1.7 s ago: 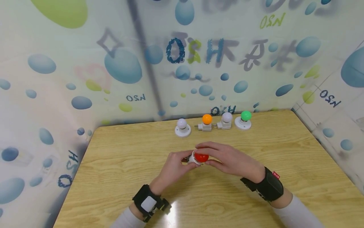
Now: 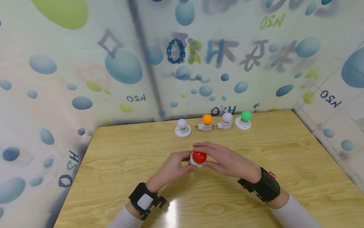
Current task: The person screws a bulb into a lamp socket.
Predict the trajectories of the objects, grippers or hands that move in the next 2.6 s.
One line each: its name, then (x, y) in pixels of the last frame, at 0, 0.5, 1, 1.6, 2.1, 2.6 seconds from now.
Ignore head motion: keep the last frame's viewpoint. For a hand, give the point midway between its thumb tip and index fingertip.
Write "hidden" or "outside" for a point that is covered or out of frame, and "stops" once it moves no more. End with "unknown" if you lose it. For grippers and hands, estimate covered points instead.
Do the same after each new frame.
red light bulb: (199, 156) (197, 154) (195, 151) (163, 136) (155, 128) (156, 128)
white plug-in lamp socket: (193, 161) (191, 159) (188, 156) (166, 144) (159, 135) (159, 135)
left hand: (195, 161) (193, 158) (188, 153) (162, 140) (154, 131) (153, 131)
right hand: (195, 158) (192, 157) (190, 152) (209, 149) (212, 151) (213, 151)

